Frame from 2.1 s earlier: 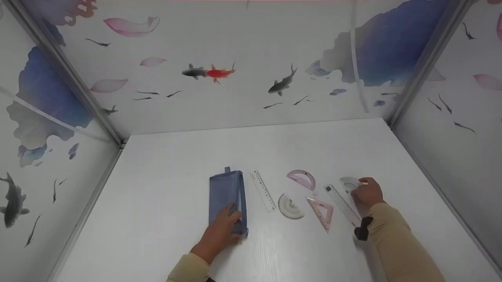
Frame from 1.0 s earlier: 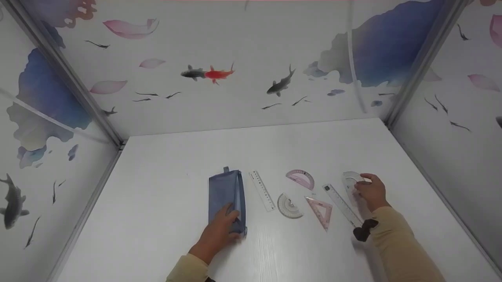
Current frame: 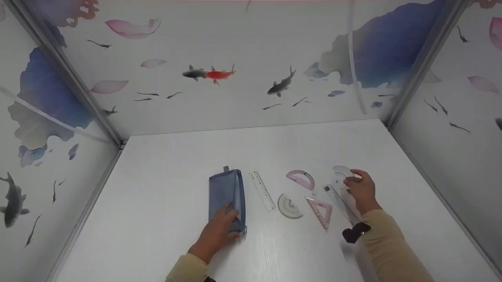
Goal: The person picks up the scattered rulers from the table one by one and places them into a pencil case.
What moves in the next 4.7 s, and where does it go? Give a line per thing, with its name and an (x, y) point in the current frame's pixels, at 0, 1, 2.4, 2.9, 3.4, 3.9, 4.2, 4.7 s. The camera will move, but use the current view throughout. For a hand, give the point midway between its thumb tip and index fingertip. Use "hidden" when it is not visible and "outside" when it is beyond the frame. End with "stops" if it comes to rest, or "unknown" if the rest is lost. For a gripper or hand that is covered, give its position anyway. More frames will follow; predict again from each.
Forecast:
clear gray protractor: (342, 176) (320, 177) (293, 184) (281, 185) (268, 186) (256, 189) (251, 191) (249, 193)
right hand: (350, 175) (329, 176) (302, 183) (289, 184) (277, 185) (264, 187) (260, 189) (255, 192)

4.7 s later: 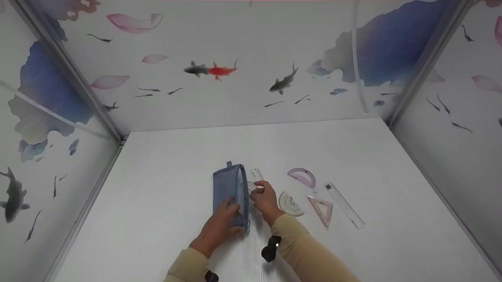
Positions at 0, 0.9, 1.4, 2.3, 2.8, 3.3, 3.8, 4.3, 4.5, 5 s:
right hand: (257, 189) (255, 192) (253, 192) (257, 184) (265, 183) (271, 183) (275, 183) (281, 183) (285, 182) (294, 183)

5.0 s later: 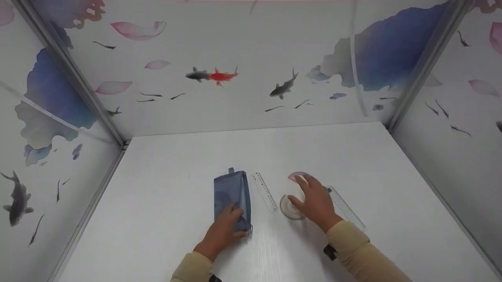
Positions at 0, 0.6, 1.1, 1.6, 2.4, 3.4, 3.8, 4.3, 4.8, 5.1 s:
right hand: (295, 187) (307, 188) (318, 189) (328, 190) (340, 193) (350, 202) (350, 203) (352, 204) stops

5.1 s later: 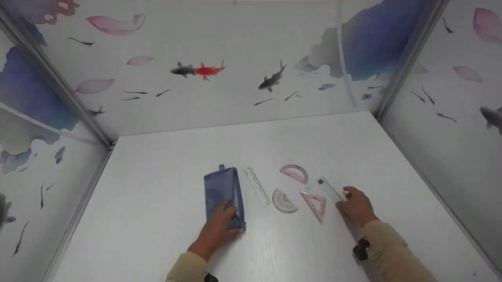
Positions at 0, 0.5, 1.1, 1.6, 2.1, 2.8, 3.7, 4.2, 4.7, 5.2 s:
clear ruler with black logo: (336, 197) (335, 197) (336, 197) (337, 198) (338, 197) (340, 198) (340, 197) (335, 194) (331, 191) (327, 189)
right hand: (344, 197) (343, 197) (344, 196) (345, 197) (344, 197) (343, 199) (343, 197) (339, 191) (334, 188) (328, 186)

